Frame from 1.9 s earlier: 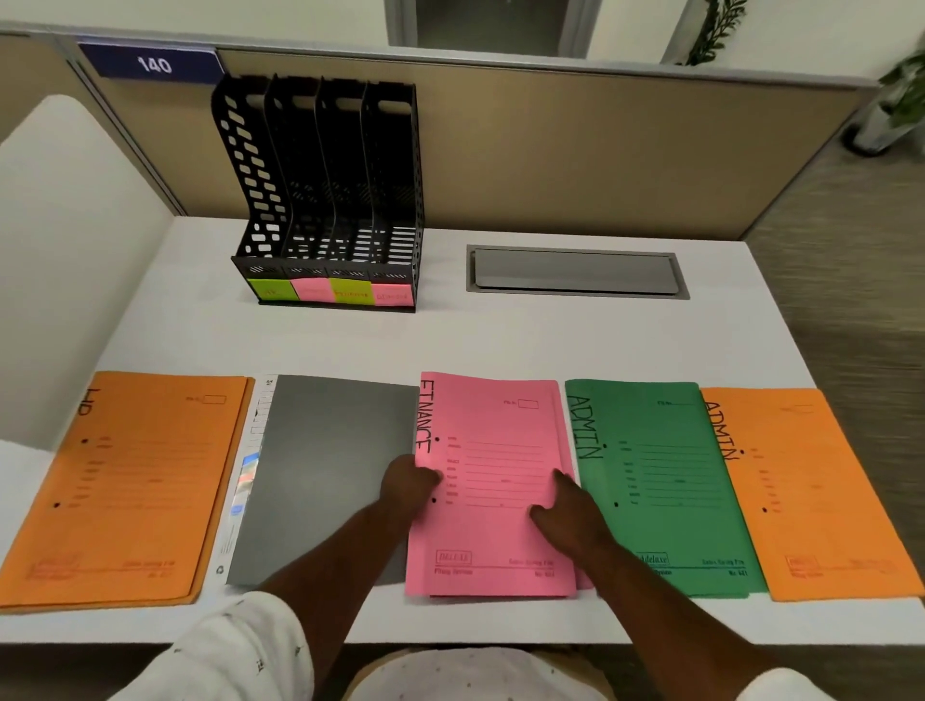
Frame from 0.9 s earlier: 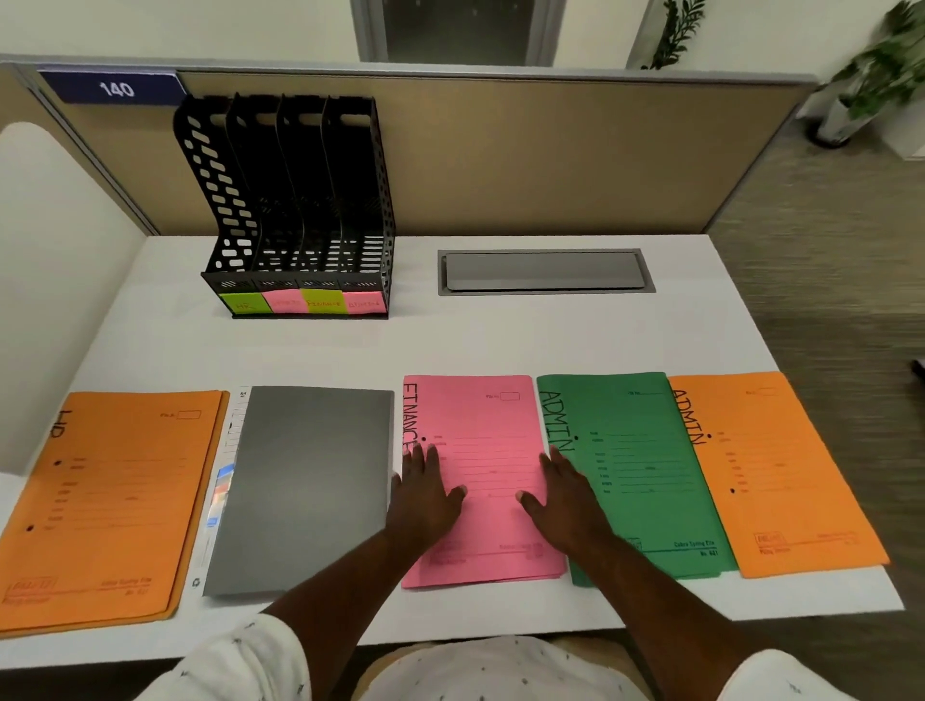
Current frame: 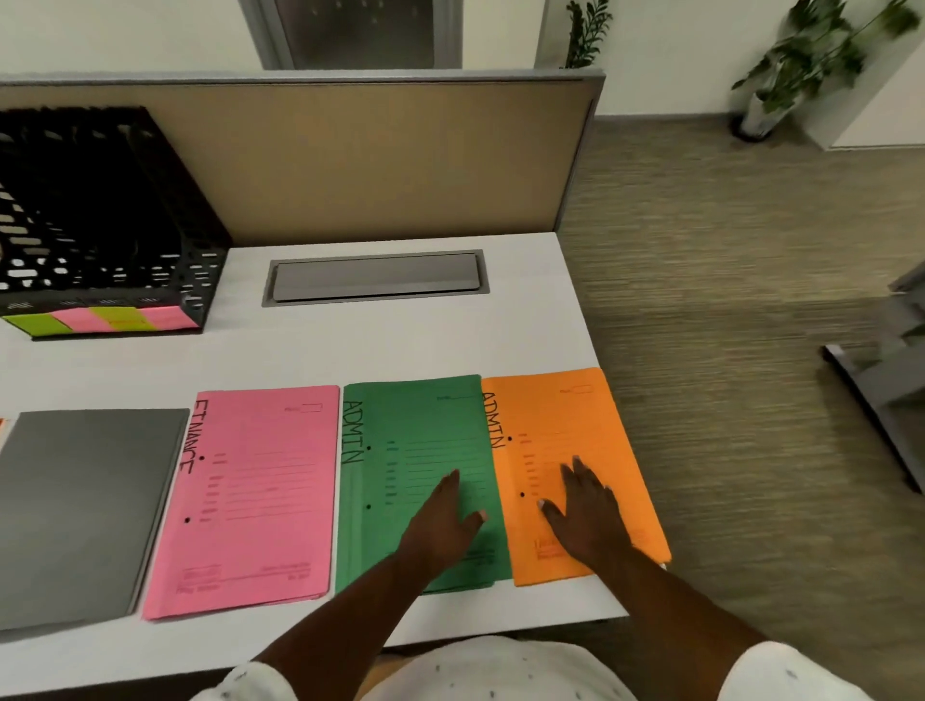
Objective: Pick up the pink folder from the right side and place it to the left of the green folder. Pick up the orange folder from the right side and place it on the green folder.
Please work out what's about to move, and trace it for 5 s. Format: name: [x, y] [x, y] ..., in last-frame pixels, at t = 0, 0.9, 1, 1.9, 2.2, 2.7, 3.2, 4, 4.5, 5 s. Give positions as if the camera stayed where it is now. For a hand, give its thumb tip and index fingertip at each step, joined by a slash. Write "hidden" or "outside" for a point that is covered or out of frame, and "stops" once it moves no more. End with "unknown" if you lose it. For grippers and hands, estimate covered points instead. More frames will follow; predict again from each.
orange ADMIN folder: [569, 470] [567, 472] [562, 468] [430, 477] [428, 476] [432, 474] [440, 470] [461, 427] stops
left hand: [484, 509]/[451, 466] [527, 488]/[527, 482] [520, 489]/[522, 481] [354, 499]/[354, 483] [345, 503]/[346, 486] [346, 523]/[345, 490] [321, 539]/[314, 494] [194, 650]/[194, 579] outside/[37, 663] outside
right hand: [543, 496]/[568, 461] [622, 495]/[647, 476] [622, 489]/[643, 472] [472, 497]/[495, 468] [462, 509]/[487, 476] [459, 514]/[479, 493] [421, 534]/[462, 497] [304, 609]/[349, 548] [149, 694]/[211, 616] outside/[28, 540]

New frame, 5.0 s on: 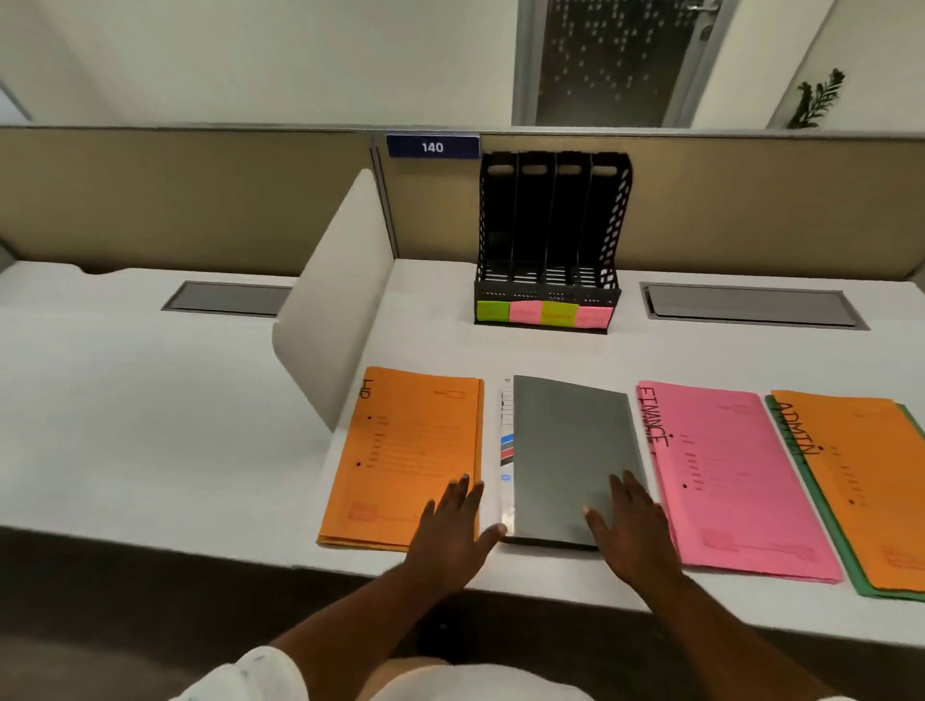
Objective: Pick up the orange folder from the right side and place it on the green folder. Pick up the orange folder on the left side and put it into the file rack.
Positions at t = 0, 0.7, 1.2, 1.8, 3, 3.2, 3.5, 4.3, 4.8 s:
orange HR folder: [410, 454] [410, 454] [422, 456] [423, 450] [509, 221] [519, 199] [518, 166] [496, 167] [487, 195]
left hand: [502, 522]/[479, 476] [402, 484]/[382, 452] [369, 469]/[349, 440] [368, 426]/[369, 430] [497, 250]/[488, 257] [515, 232]/[506, 237] [527, 207]/[512, 202] [508, 206]/[492, 192] [489, 230]/[474, 214]
right hand: [591, 506]/[617, 473] [441, 492]/[464, 453] [433, 506]/[456, 477] [436, 488]/[456, 472] [494, 104]/[524, 93] [511, 86]/[542, 33] [527, 78]/[536, 40] [496, 126]/[508, 95] [481, 193]/[490, 163]

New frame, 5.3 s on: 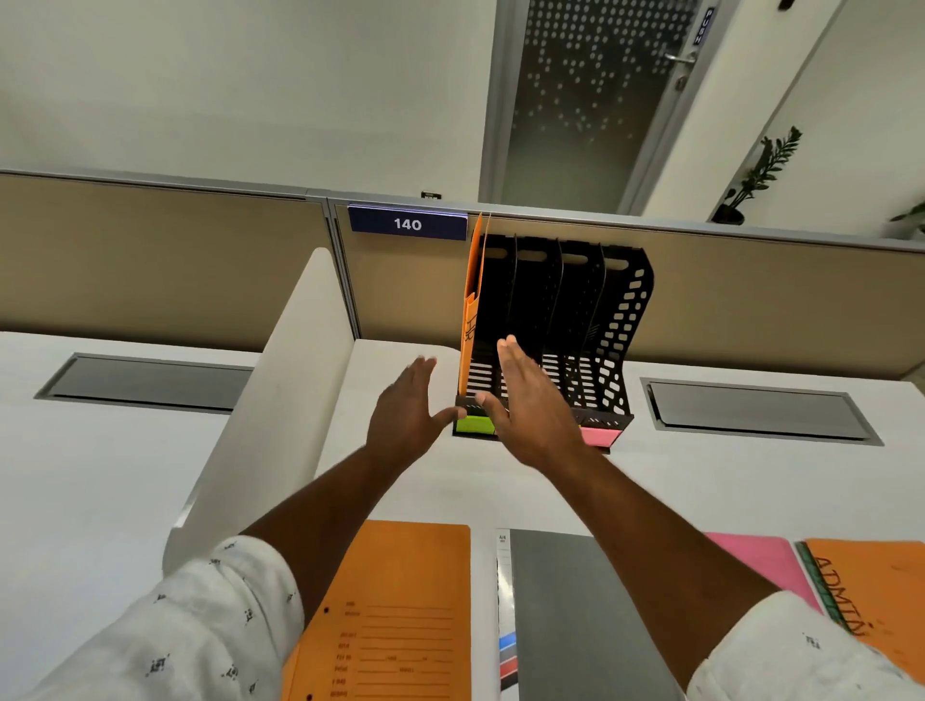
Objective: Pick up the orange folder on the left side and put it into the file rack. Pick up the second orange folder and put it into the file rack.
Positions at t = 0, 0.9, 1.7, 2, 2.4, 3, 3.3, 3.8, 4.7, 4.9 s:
orange HR folder: [395, 622] [395, 622] [370, 676] [370, 674] [379, 680] [420, 603] [476, 523] [550, 368] [504, 274] [501, 272]
left hand: [461, 413]/[426, 363] outside/[337, 619] outside/[275, 662] [301, 666]/[283, 675] [324, 641]/[318, 661] [416, 582]/[404, 587] [486, 514]/[470, 504] [579, 393]/[550, 394] [518, 337]/[492, 269] [515, 336]/[477, 258]
right hand: [481, 398]/[504, 349] outside/[469, 628] outside outside outside/[430, 685] [456, 475]/[476, 428] [508, 350]/[534, 316] [584, 221]/[609, 183] [528, 230]/[540, 191] [518, 236]/[530, 198]

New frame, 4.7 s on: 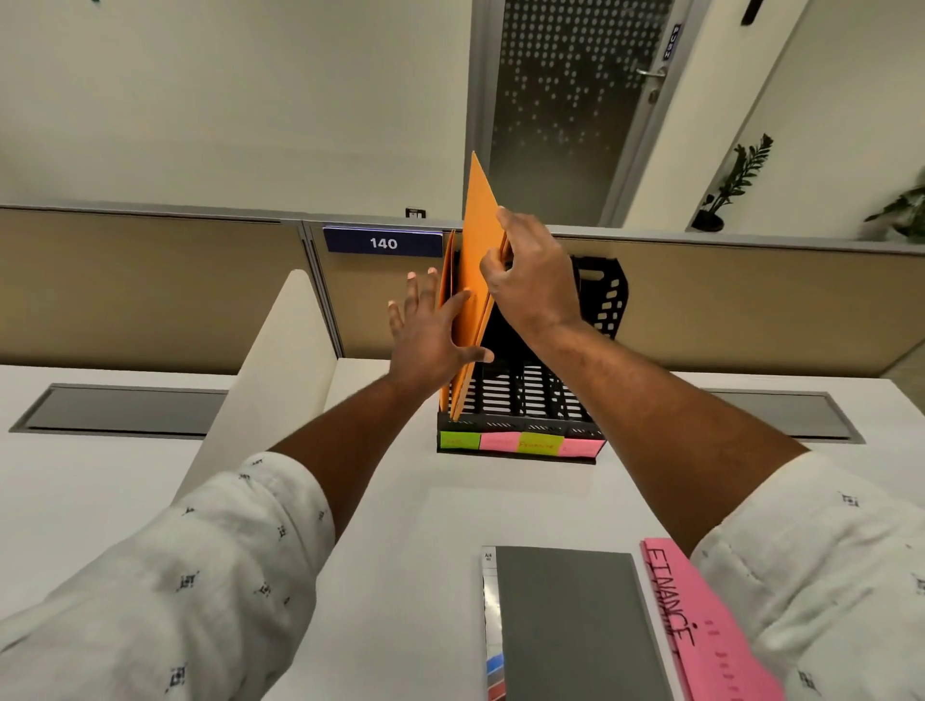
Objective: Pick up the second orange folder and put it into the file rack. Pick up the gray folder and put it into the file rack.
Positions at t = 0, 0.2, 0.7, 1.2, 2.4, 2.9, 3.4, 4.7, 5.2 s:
orange HR folder: [476, 289] [472, 287] [475, 287] [464, 315] [478, 330] stops
gray SPORTS folder: [574, 629] [574, 629] [574, 629] [574, 629] [574, 629] [574, 629] [562, 670] [573, 621] [568, 515]
left hand: [491, 351]/[463, 285] [489, 350]/[448, 274] [479, 343]/[430, 272] [469, 341]/[422, 280] [465, 634]/[411, 530] outside/[449, 612] outside/[502, 659] [550, 632]/[531, 637] [585, 548]/[545, 541]
right hand: [492, 247]/[502, 207] [482, 252]/[493, 215] [467, 270]/[490, 216] [455, 329]/[468, 290] [548, 675]/[580, 601] outside/[624, 675] outside/[657, 677] [613, 636]/[625, 579] [607, 394]/[613, 367]

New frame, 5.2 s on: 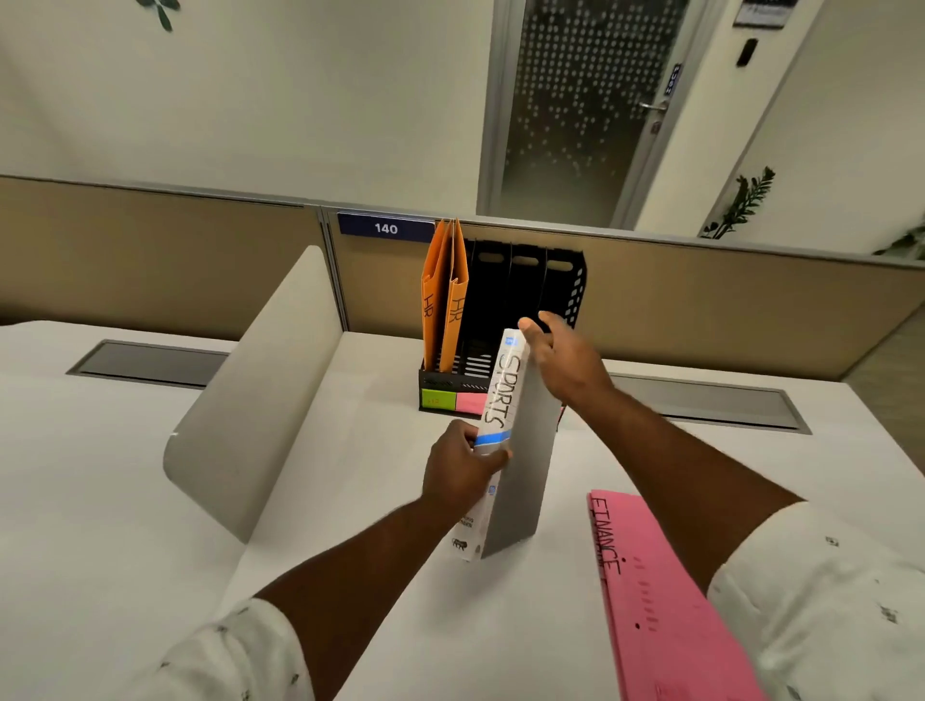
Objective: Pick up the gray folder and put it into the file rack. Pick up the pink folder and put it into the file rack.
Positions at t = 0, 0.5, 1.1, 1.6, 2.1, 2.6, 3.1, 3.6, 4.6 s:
gray SPORTS folder: [510, 441] [524, 350] [508, 296] [492, 285] [485, 281] [485, 279] [480, 284] [482, 306] [482, 306]
left hand: [509, 447]/[480, 443] [541, 374]/[504, 351] [516, 316]/[491, 262] [499, 303]/[478, 243] [496, 310]/[469, 252] [492, 312]/[466, 253] [482, 308]/[460, 254] [478, 319]/[460, 258] [552, 550]/[523, 474]
right hand: [525, 321]/[543, 313] [526, 256]/[543, 244] [510, 209]/[522, 185] [487, 227]/[497, 203] [479, 249]/[492, 223] [482, 255]/[491, 225] [466, 275]/[480, 250] [470, 314]/[487, 285] [601, 553]/[620, 509]

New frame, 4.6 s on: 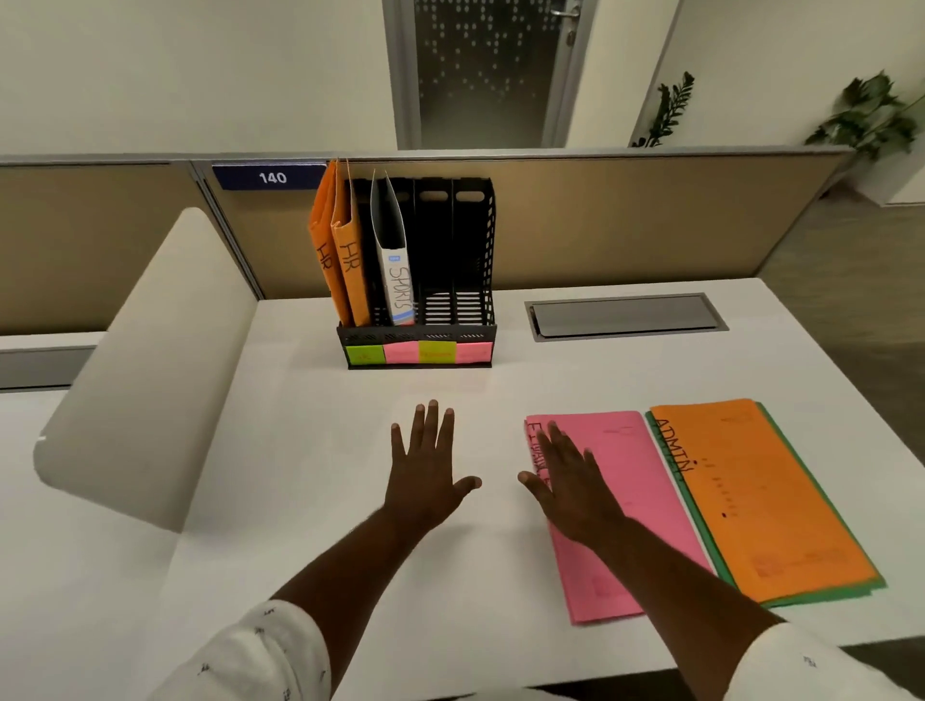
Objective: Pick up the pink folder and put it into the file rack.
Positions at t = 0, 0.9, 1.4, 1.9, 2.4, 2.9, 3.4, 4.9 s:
pink FINANCE folder: [614, 509] [604, 508] [613, 498] [549, 406] [466, 285] [433, 219] [425, 207] [430, 232]
left hand: [481, 479]/[446, 413] [603, 517]/[549, 486] [585, 473]/[577, 485] [538, 384]/[531, 392] [469, 291]/[457, 293] [440, 251]/[427, 219] [436, 247]/[411, 181] [434, 246]/[411, 199]
right hand: [526, 473]/[544, 429] [626, 531]/[630, 495] [616, 474]/[621, 449] [535, 318]/[543, 300] [443, 143]/[460, 106] [432, 121]/[432, 104] [425, 144]/[427, 123] [425, 223]/[435, 192]

